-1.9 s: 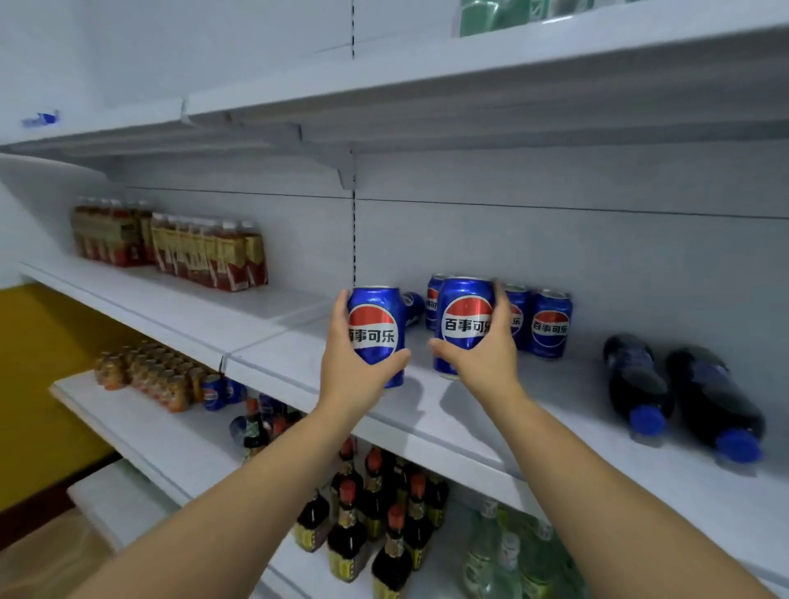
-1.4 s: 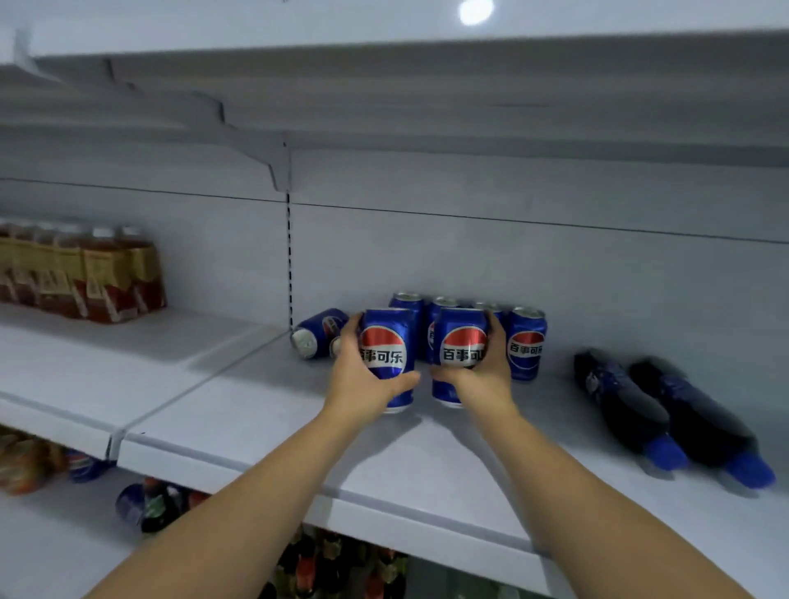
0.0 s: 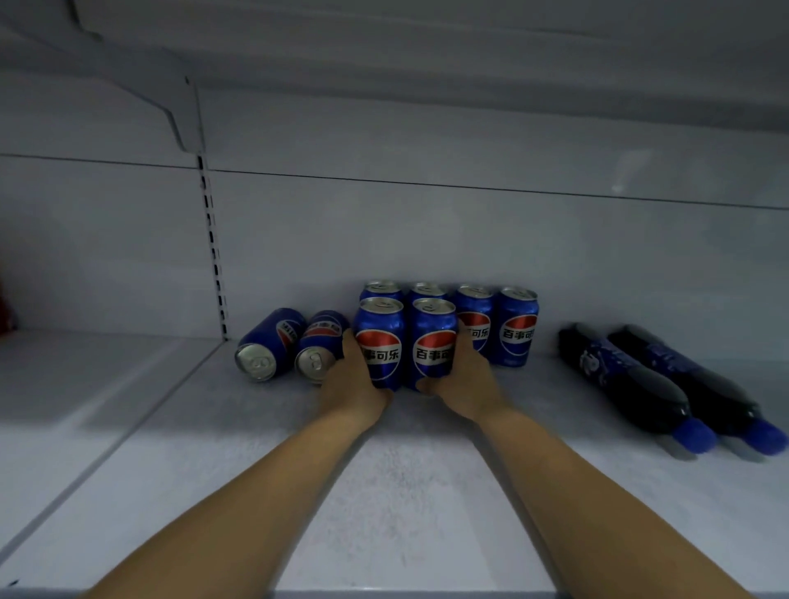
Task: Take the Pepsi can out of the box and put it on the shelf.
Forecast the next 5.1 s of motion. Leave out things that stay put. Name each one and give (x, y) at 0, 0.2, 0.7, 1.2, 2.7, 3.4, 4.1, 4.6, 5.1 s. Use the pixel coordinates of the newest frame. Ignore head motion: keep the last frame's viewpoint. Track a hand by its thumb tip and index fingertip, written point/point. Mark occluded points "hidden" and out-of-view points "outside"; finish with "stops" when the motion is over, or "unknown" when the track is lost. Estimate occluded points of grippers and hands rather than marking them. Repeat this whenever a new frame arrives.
left hand: (388, 386)/(347, 326) (391, 379)/(338, 318) (396, 378)/(338, 321) (529, 379)/(465, 305) outside outside outside outside outside
right hand: (415, 383)/(451, 318) (418, 380)/(448, 316) (427, 371)/(471, 318) (570, 373)/(621, 330) unknown

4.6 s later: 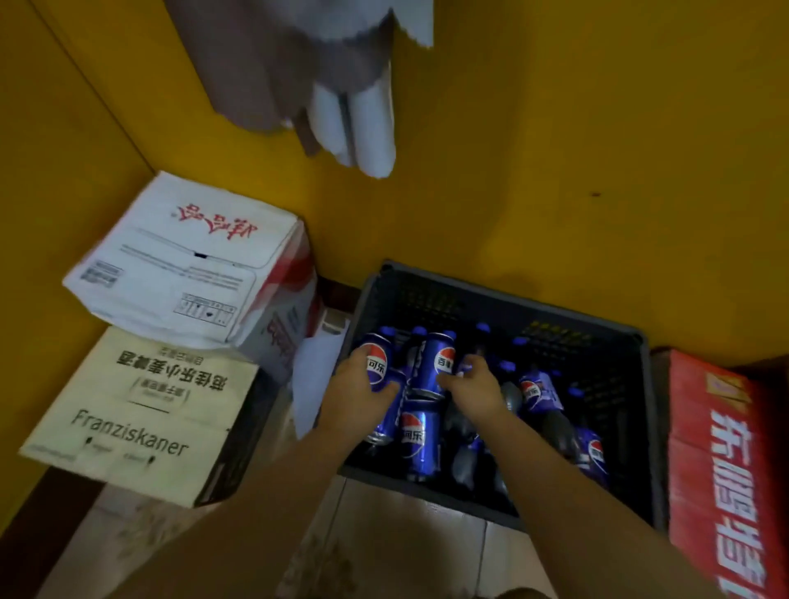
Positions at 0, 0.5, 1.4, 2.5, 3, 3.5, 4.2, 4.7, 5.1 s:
blue Pepsi can: (375, 361) (383, 369) (406, 376) hidden hidden hidden hidden hidden hidden
blue Pepsi can: (433, 364) (431, 360) (452, 352) hidden hidden hidden hidden hidden hidden
left hand: (399, 387)/(377, 352) (390, 374)/(361, 327) (421, 359)/(383, 309) unknown
right hand: (440, 379)/(465, 360) (411, 361)/(454, 352) (431, 350)/(468, 316) unknown

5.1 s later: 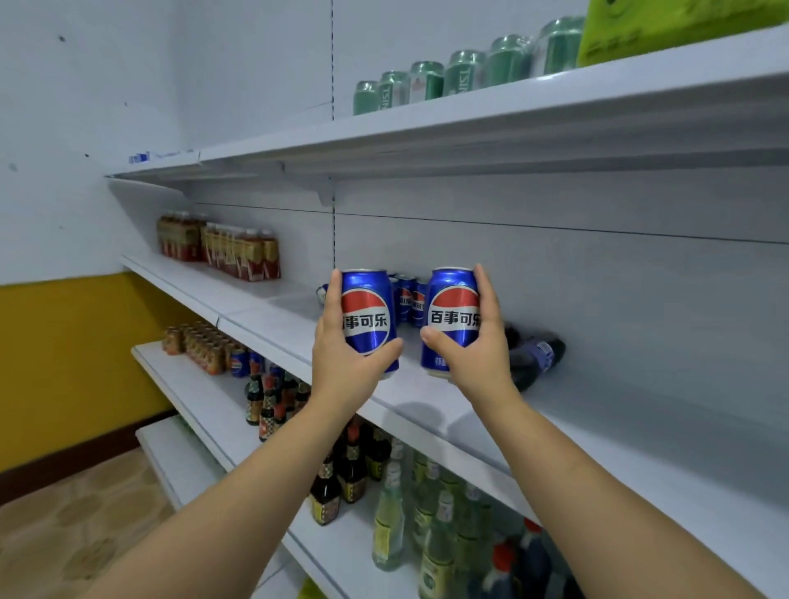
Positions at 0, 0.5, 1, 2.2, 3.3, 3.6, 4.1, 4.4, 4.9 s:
blue Pepsi can: (367, 320) (329, 297) (367, 298) (403, 314) (404, 305) (401, 305) (401, 305) hidden hidden
blue Pepsi can: (451, 320) (404, 315) (415, 311) (442, 328) (451, 323) (450, 323) (450, 323) (450, 323) hidden
left hand: (400, 343)/(336, 267) (348, 318)/(318, 266) (378, 313)/(361, 269) (398, 334)/(394, 300) (401, 320)/(395, 282) (394, 318)/(390, 280) (401, 333)/(416, 295) (499, 499)/(541, 416) unknown
right hand: (421, 330)/(477, 263) (361, 318)/(419, 272) (385, 314)/(408, 275) (407, 338)/(437, 303) (420, 333)/(451, 304) (417, 325)/(456, 299) (413, 337)/(464, 316) (551, 534)/outside unknown

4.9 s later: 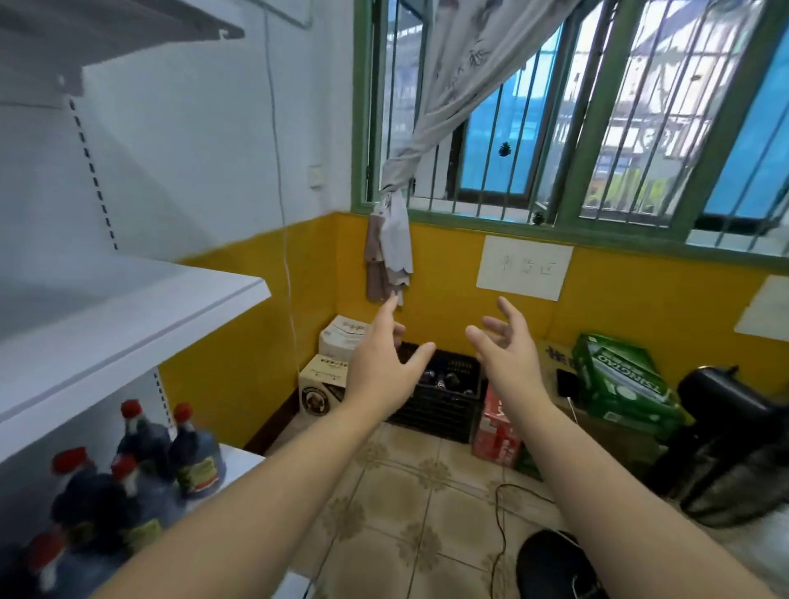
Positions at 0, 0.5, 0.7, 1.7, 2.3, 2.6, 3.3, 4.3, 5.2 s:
blue Pepsi can: hidden hidden hidden (404, 344) (404, 344) (402, 359) (402, 355) (408, 220) (384, 209)
blue Pepsi can: hidden hidden hidden (412, 370) (412, 370) (411, 378) (414, 373) (432, 251) (389, 215)
left hand: (433, 336)/(394, 287) (430, 290)/(413, 267) (425, 273)/(412, 257) (408, 299)/(402, 295) (405, 361)/(401, 357) (405, 379)/(401, 367) (405, 371)/(398, 359) (411, 232)/(413, 245) (382, 220)/(357, 210)
right hand: (470, 321)/(500, 291) (465, 288)/(482, 276) (461, 279)/(476, 272) (436, 306)/(445, 307) (415, 369)/(422, 369) (406, 382)/(420, 374) (408, 377)/(421, 369) (427, 253)/(440, 252) (385, 218)/(388, 203)

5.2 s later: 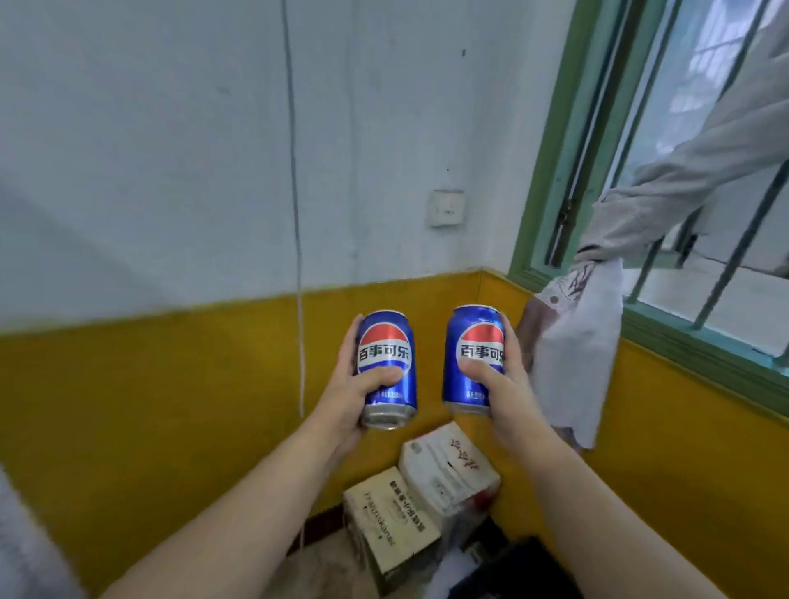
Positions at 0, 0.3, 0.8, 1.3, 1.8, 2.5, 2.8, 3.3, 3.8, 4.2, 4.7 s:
blue Pepsi can: (386, 368) (25, 455) hidden hidden hidden hidden hidden hidden hidden hidden hidden
blue Pepsi can: (475, 358) (233, 379) hidden hidden hidden hidden hidden hidden hidden hidden hidden
left hand: (410, 382)/(378, 319) (85, 450)/(29, 357) unknown
right hand: (454, 363)/(495, 315) (197, 402)/(248, 305) unknown

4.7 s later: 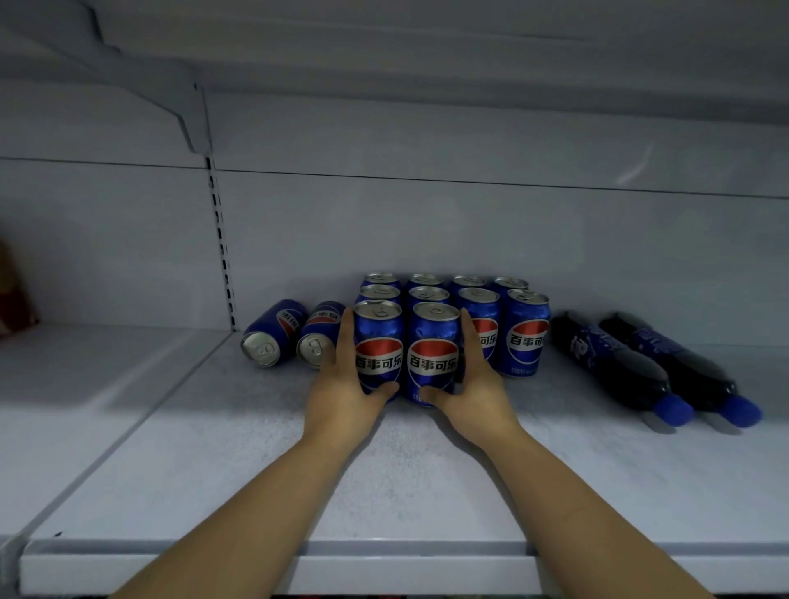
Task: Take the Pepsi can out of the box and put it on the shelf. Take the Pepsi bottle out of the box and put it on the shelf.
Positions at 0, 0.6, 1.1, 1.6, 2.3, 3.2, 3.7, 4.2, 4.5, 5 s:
left hand: (397, 381)/(348, 305) (454, 365)/(369, 283) outside unknown
right hand: (417, 389)/(463, 307) (531, 392)/(597, 330) outside unknown

